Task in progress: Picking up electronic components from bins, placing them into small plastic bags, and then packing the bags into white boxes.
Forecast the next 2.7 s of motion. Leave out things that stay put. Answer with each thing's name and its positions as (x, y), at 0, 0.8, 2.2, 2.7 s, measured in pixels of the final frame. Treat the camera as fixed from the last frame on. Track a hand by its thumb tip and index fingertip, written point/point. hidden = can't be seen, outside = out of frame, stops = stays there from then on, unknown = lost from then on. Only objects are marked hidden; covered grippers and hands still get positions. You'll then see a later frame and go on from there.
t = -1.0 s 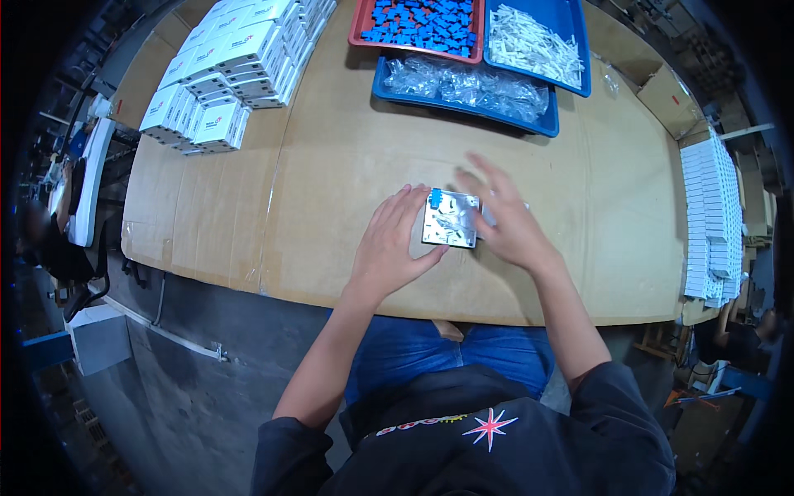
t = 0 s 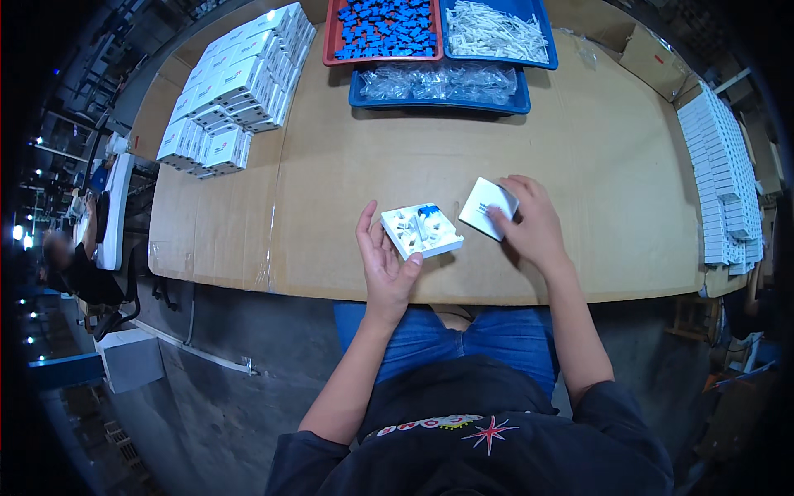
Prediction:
white square plastic housing with blue connector: (422, 231) (439, 257) (458, 268) (464, 268)
white square plastic cover: (488, 207) (515, 190) (455, 244) (458, 242)
left hand: (424, 253)/(373, 203) (395, 235)/(458, 230) (423, 237)/(470, 233) (430, 231)/(478, 233)
right hand: (499, 208)/(508, 187) (555, 173)/(508, 152) (460, 246)/(440, 236) (460, 244)/(443, 234)

